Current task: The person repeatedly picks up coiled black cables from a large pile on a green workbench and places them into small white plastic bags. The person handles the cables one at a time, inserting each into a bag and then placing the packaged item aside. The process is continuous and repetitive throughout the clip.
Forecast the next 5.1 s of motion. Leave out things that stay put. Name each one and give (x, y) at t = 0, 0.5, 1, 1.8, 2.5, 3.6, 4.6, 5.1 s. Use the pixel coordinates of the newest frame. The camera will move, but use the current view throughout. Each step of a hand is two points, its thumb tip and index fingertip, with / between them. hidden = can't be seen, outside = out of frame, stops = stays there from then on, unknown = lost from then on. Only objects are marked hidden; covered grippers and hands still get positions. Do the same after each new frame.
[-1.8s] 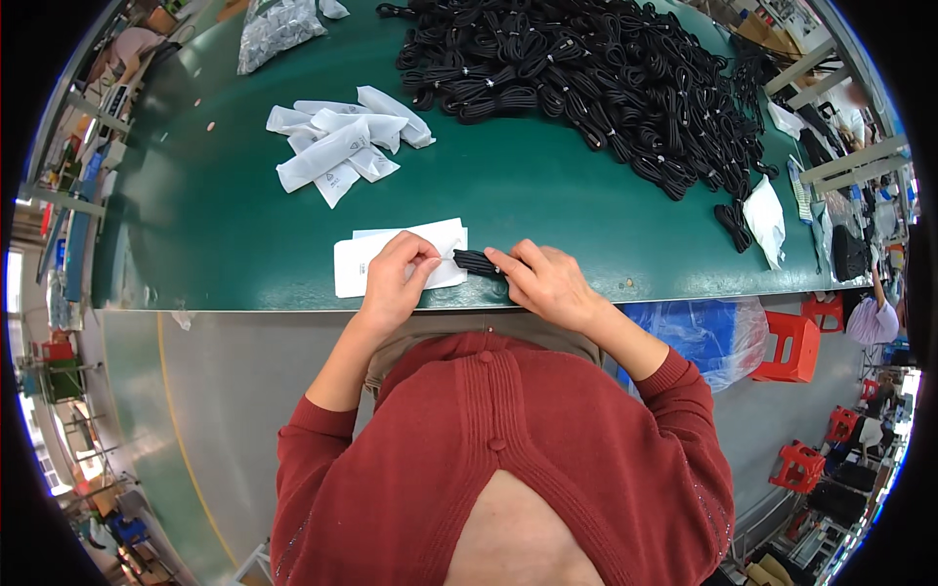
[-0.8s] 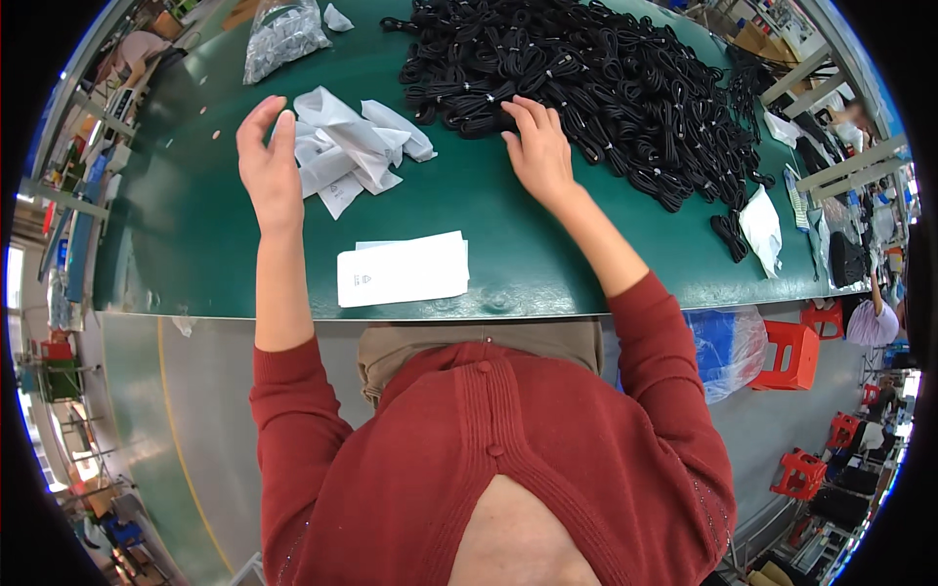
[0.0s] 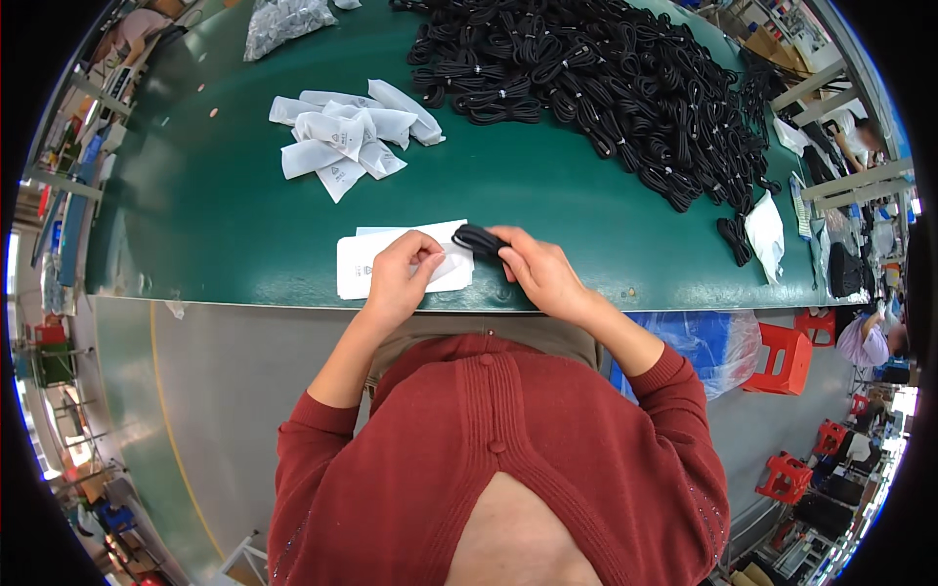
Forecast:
coiled black cable: (487, 245) (501, 281) (493, 229) hidden hidden hidden hidden hidden
small white plastic bag: (406, 267) (417, 256) (427, 236) (363, 96) (386, 77) stops
coiled black cable: hidden hidden hidden hidden (508, 249) (413, 192) (314, 95) hidden
small white plastic bag: hidden hidden hidden (416, 258) (406, 265) (412, 213) (309, 129) (413, 186)
coiled black cable: hidden hidden hidden hidden hidden hidden (537, 160) (432, 132)
left hand: (439, 257)/(435, 254) (452, 270)/(454, 265) (459, 220)/(453, 216) (403, 197)/(402, 183) (440, 255)/(437, 252) (387, 183)/(385, 184) (279, 67)/(300, 62) (394, 89)/(426, 93)
right hand: (501, 253)/(489, 233) (498, 251)/(493, 271) (483, 231)/(496, 202) (551, 123)/(562, 105) (531, 268)/(529, 248) (470, 194)/(477, 170) (544, 163)/(539, 158) (440, 149)/(433, 113)

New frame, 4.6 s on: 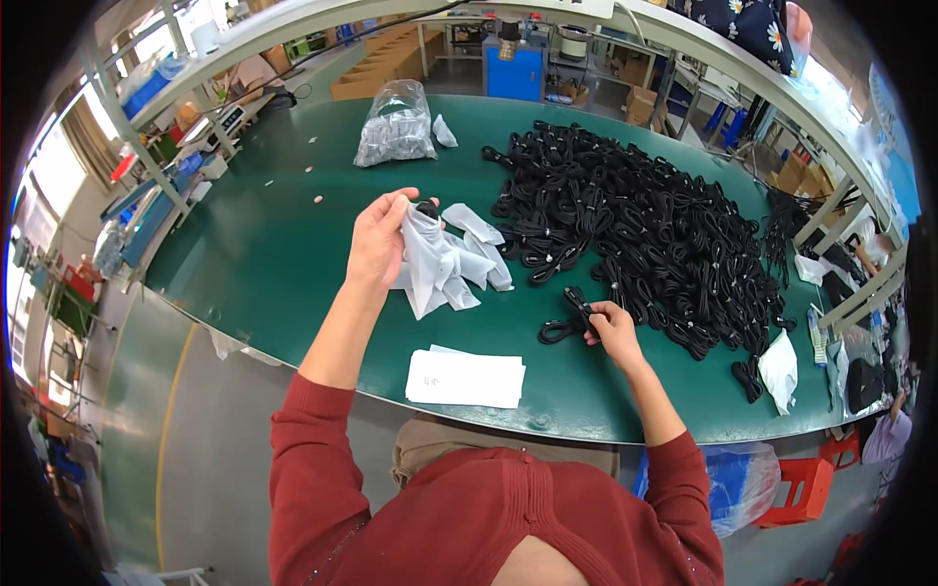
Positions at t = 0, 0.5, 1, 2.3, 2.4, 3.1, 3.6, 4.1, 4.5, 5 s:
small white plastic bag: (424, 256) (492, 320) (528, 308) (379, 284) stops
coiled black cable: (583, 312) (510, 281) (570, 253) (531, 376) (531, 382) (535, 388) (538, 373) hidden hidden hidden
small white plastic bag: (465, 381) (465, 381) (465, 381) (464, 381) (464, 380) (469, 378) (474, 372) (485, 320) (431, 285) (431, 285)
coiled black cable: (560, 330) hidden hidden (570, 323) (570, 323) (570, 323) (570, 323) (570, 323) (582, 326) (531, 379)
left hand: (405, 195)/(418, 195) (487, 241)/(508, 247) (527, 289)/(545, 281) (498, 383)/(496, 378) (494, 380)/(492, 377) (500, 381)/(502, 375) (503, 369)/(498, 364) (469, 286)/(483, 286) (491, 375)/(494, 360) (494, 383)/(492, 380)
right hand: (589, 315)/(585, 310) (513, 295)/(514, 267) (561, 265)/(568, 256) (542, 392)/(537, 363) (545, 397)/(533, 372) (526, 387)/(527, 377) (527, 370)/(539, 354) (523, 348)/(529, 320) (568, 347)/(578, 332) (549, 396)/(537, 367)

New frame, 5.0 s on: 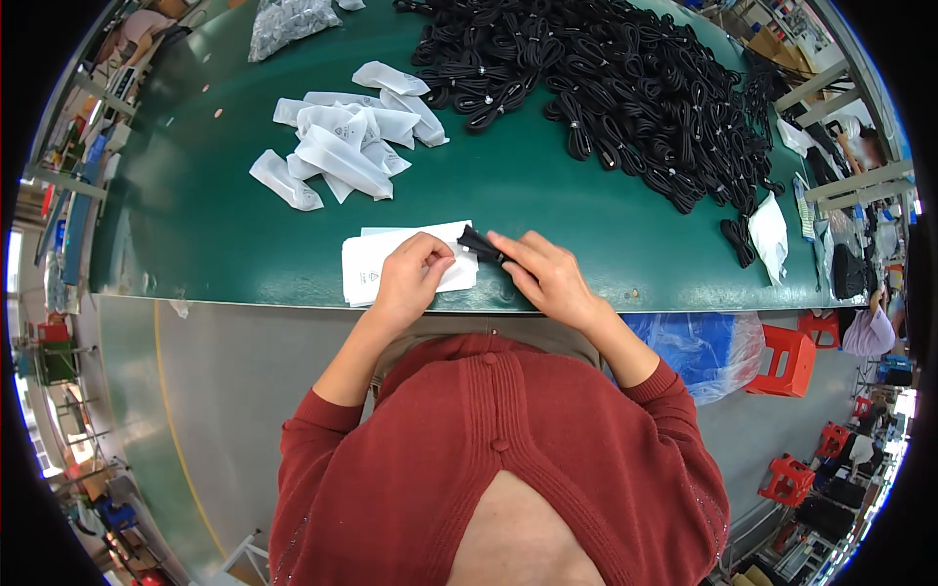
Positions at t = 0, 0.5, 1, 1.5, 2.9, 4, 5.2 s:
coiled black cable: (488, 249) (503, 280) (498, 254) (464, 195) (487, 164) hidden hidden
small white plastic bag: (409, 267) (420, 271) (418, 240) (458, 245) (470, 230) (387, 112) (302, 130)
left hand: (447, 260)/(443, 256) (456, 275)/(454, 271) (463, 247)/(455, 242) (441, 173)/(457, 173) (480, 194)/(470, 190) (402, 115)/(385, 90) (449, 259)/(444, 253)
right hand: (513, 266)/(493, 233) (505, 268)/(490, 271) (483, 269)/(494, 234) (469, 223)/(470, 188) (511, 185)/(512, 180) (548, 100)/(562, 89) (521, 271)/(505, 228)

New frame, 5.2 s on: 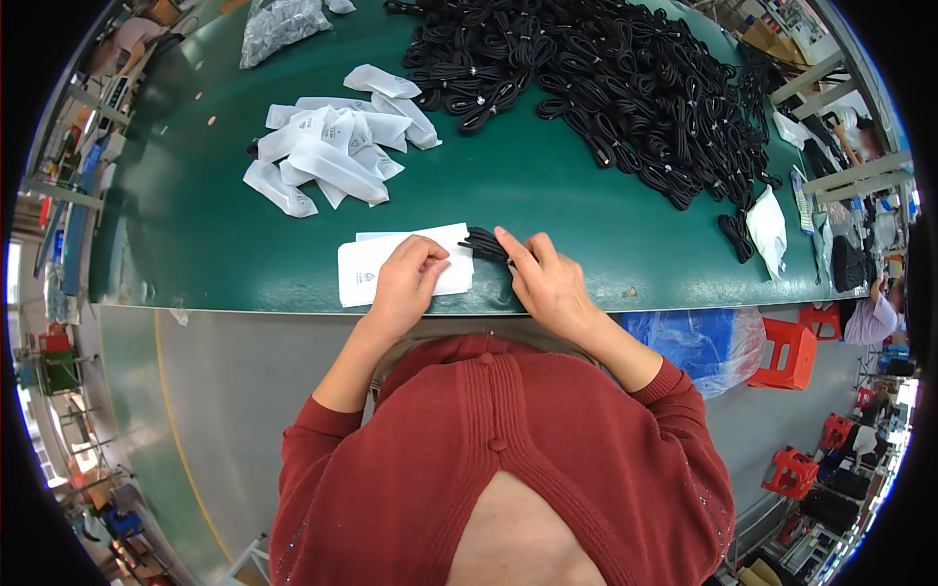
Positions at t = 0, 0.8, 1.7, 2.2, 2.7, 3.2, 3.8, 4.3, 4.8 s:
coiled black cable: (492, 248) (482, 273) (464, 237) hidden hidden hidden hidden hidden hidden
small white plastic bag: (406, 270) (409, 273) (455, 226) (365, 112) (391, 108) stops
coiled black cable: hidden hidden hidden hidden (502, 223) (495, 275) (491, 291) (479, 267) hidden
small white plastic bag: hidden hidden hidden (410, 265) (405, 272) (404, 272) (411, 267) (423, 267) (344, 150)
left hand: (445, 262)/(440, 257) (444, 269)/(444, 266) (439, 190)/(449, 194) (353, 171)/(352, 153) (448, 269)/(444, 263) (443, 265)/(443, 263) (458, 274)/(453, 272) (451, 250)/(443, 253) (366, 178)/(357, 159)
right hand: (517, 272)/(500, 230) (503, 287)/(481, 258) (473, 252)/(479, 220) (587, 162)/(608, 149) (531, 233)/(529, 226) (517, 256)/(504, 268) (507, 274)/(495, 289) (471, 287)/(481, 243) (610, 180)/(617, 159)

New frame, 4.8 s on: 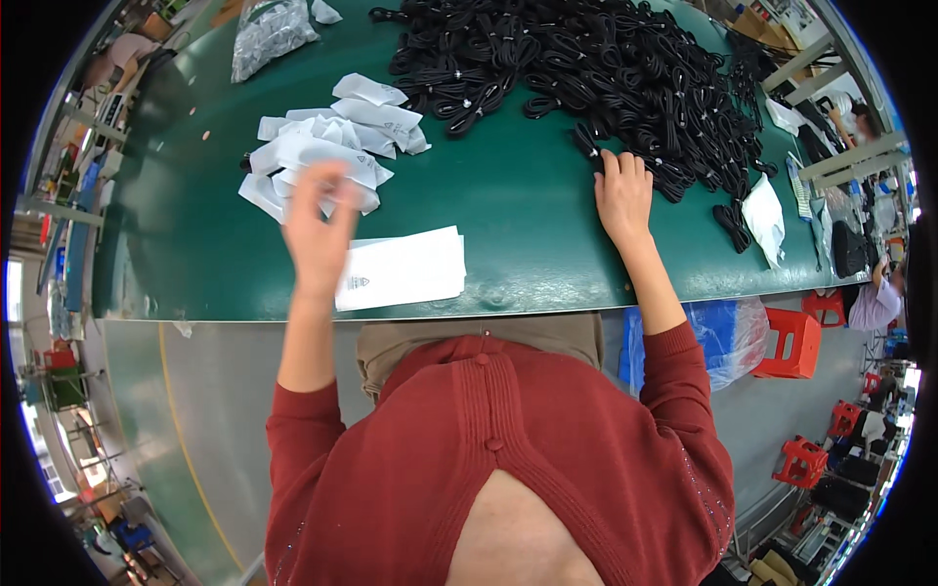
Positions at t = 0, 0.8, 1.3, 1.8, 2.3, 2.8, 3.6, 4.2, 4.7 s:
coiled black cable: (592, 149) (482, 276) (487, 271) (499, 254) (545, 231) (481, 264) (471, 211) hidden hidden
small white plastic bag: (402, 271) (397, 276) (397, 280) (398, 275) (399, 273) (397, 274) (418, 220) (423, 204) (346, 169)
left hand: (353, 188)/(344, 170) (435, 269)/(433, 266) (441, 272)/(440, 270) (434, 263)/(432, 260) (433, 264)/(429, 260) (434, 260)/(429, 257) (430, 206)/(423, 208) (394, 150)/(414, 148) (259, 144)/(260, 139)
right hand: (599, 176)/(605, 154) (500, 276)/(492, 262) (488, 277)/(493, 262) (501, 264)/(503, 240) (545, 246)/(547, 216) (485, 280)/(491, 256) (463, 225)/(481, 197) (434, 197)/(439, 188) (424, 117)/(427, 113)

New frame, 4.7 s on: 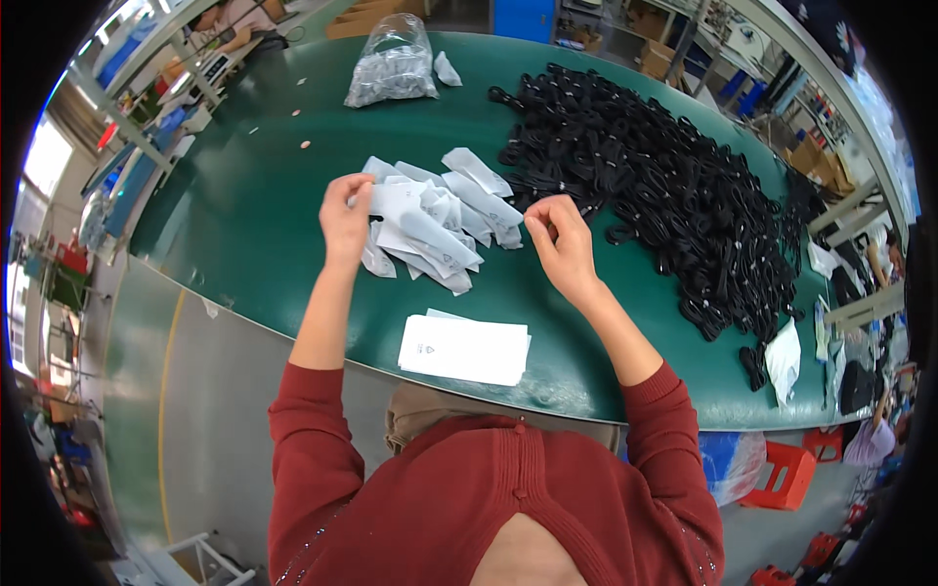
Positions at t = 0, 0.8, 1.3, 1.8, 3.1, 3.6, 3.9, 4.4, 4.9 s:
small white plastic bag: (375, 255) (375, 255) (375, 255) (345, 228) hidden hidden hidden hidden hidden
small white plastic bag: (388, 199) (379, 201) (346, 181) (296, 230) stops
small white plastic bag: (435, 239) (435, 239) (435, 239) (417, 243) hidden hidden hidden hidden hidden
coiled black cable: hidden hidden hidden hidden hidden (555, 337) (553, 352) (537, 381) (529, 375)
small white plastic bag: (463, 350) (463, 350) (463, 350) (463, 350) (463, 350) (463, 350) (460, 352) (465, 355) (479, 334)
heap of white bagged cables: (432, 220) (432, 220) (432, 220) (410, 210) (379, 181) stops
left hand: (367, 183)/(368, 178) (356, 193)/(353, 193) (332, 135)/(323, 138) (432, 276)/(424, 216) (382, 279)/(380, 273) (505, 362)/(504, 347) (499, 355)/(495, 350) (502, 357)/(500, 354) (502, 347)/(499, 342)
right hand: (530, 221)/(533, 218) (433, 190)/(437, 188) (463, 166)/(469, 159) (420, 203)/(432, 184) (584, 237)/(595, 221) (571, 347)/(577, 337) (566, 370)/(572, 357) (554, 385)/(550, 384) (552, 394)/(540, 369)

